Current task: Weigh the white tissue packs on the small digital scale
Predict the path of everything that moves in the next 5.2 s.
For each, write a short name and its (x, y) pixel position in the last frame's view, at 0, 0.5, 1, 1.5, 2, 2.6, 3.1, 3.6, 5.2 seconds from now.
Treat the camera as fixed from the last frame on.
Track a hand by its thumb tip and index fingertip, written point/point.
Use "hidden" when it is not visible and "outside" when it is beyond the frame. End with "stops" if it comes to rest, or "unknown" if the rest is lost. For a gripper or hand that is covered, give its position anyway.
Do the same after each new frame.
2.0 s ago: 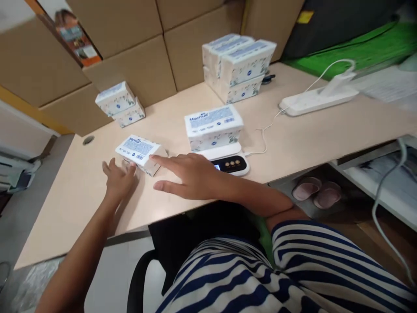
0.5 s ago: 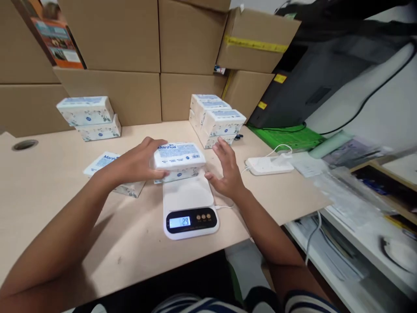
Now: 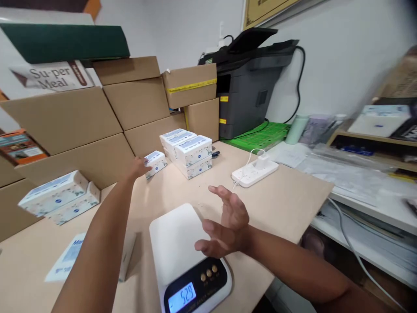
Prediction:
white tissue pack with blue print: (154, 163) (159, 157) (162, 156) (163, 163) stops
white tissue pack with blue print: (81, 258) (81, 258) (81, 258) (81, 258) (81, 258) (81, 258) (90, 271) (174, 237) (184, 229)
left hand: (154, 170)/(147, 161) (159, 161)/(154, 158) (162, 164)/(154, 153) (123, 210)/(120, 200) outside/(21, 278) outside/(65, 250) outside/(35, 255) (82, 293)/(107, 251) (112, 272)/(113, 252)
right hand: (188, 250)/(182, 230) (184, 234)/(178, 212) (186, 207)/(183, 184) (184, 233)/(185, 199) unknown

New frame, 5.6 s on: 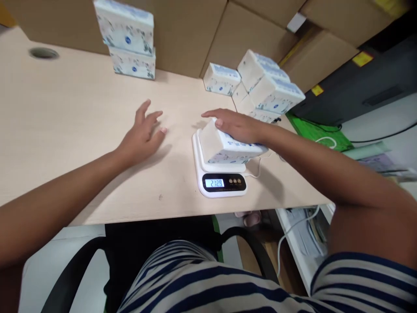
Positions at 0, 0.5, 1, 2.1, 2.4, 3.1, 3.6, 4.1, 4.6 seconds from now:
left hand: (165, 133)/(162, 116) (169, 141)/(165, 114) (164, 137)/(165, 111) (143, 116)/(128, 105) (142, 116)/(127, 105) (143, 116)/(130, 106) (144, 116)/(127, 105) (142, 116)/(127, 105) (140, 116)/(126, 104)
right hand: (210, 124)/(197, 120) (212, 120)/(209, 129) (323, 88)/(294, 89) (241, 148)/(244, 151) (241, 148)/(243, 144) (240, 151)/(243, 141) (240, 147)/(244, 134) (240, 146)/(243, 134) (240, 147)/(241, 137)

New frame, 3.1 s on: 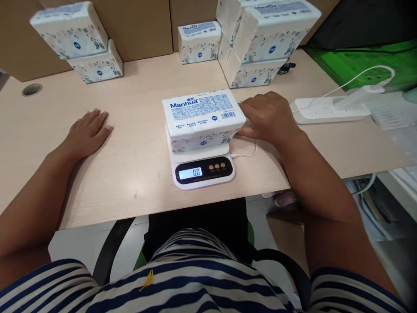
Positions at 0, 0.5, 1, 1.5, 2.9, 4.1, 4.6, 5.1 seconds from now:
white tissue pack with blue print: (203, 120) (203, 120) (203, 120) (203, 120) (203, 120) (203, 120) (203, 120) outside
left hand: (112, 123)/(105, 114) (112, 122)/(103, 114) (111, 122)/(104, 114) (110, 123)/(104, 113) (112, 122)/(106, 114) (151, 154)/(130, 107) (160, 166)/(133, 106) unknown
right hand: (221, 131)/(229, 116) (224, 125)/(230, 107) (225, 124)/(230, 107) (223, 125)/(228, 111) (222, 127)/(231, 115) (222, 131)/(228, 89) (224, 134)/(225, 92) outside

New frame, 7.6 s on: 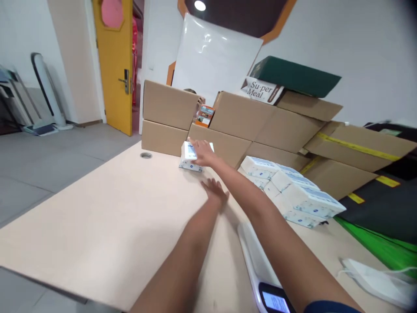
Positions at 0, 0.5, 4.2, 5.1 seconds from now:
white tissue pack with blue print: (195, 151) (285, 232) (284, 233) (275, 148)
left hand: (225, 191)/(220, 183) (212, 183)/(201, 174) (219, 190)/(214, 183) (214, 190)/(209, 182)
right hand: (191, 163)/(189, 138) (293, 261)/(281, 208) unknown

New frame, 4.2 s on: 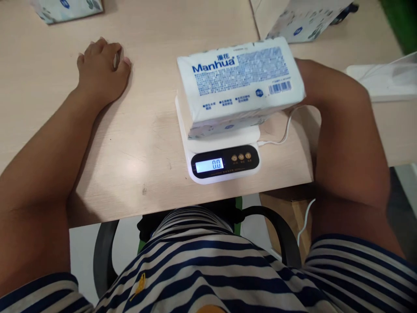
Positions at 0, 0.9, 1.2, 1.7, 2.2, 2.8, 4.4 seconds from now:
white tissue pack with blue print: (236, 87) outside outside (204, 16) outside stops
white tissue pack with blue print: (67, 9) (67, 9) (67, 9) (67, 9) (67, 9) (62, 3) (222, 102)
left hand: (126, 61)/(122, 50) (119, 66)/(115, 54) (121, 67)/(116, 54) (134, 72)/(133, 52) (141, 72)/(143, 51) (141, 74)/(142, 55) unknown

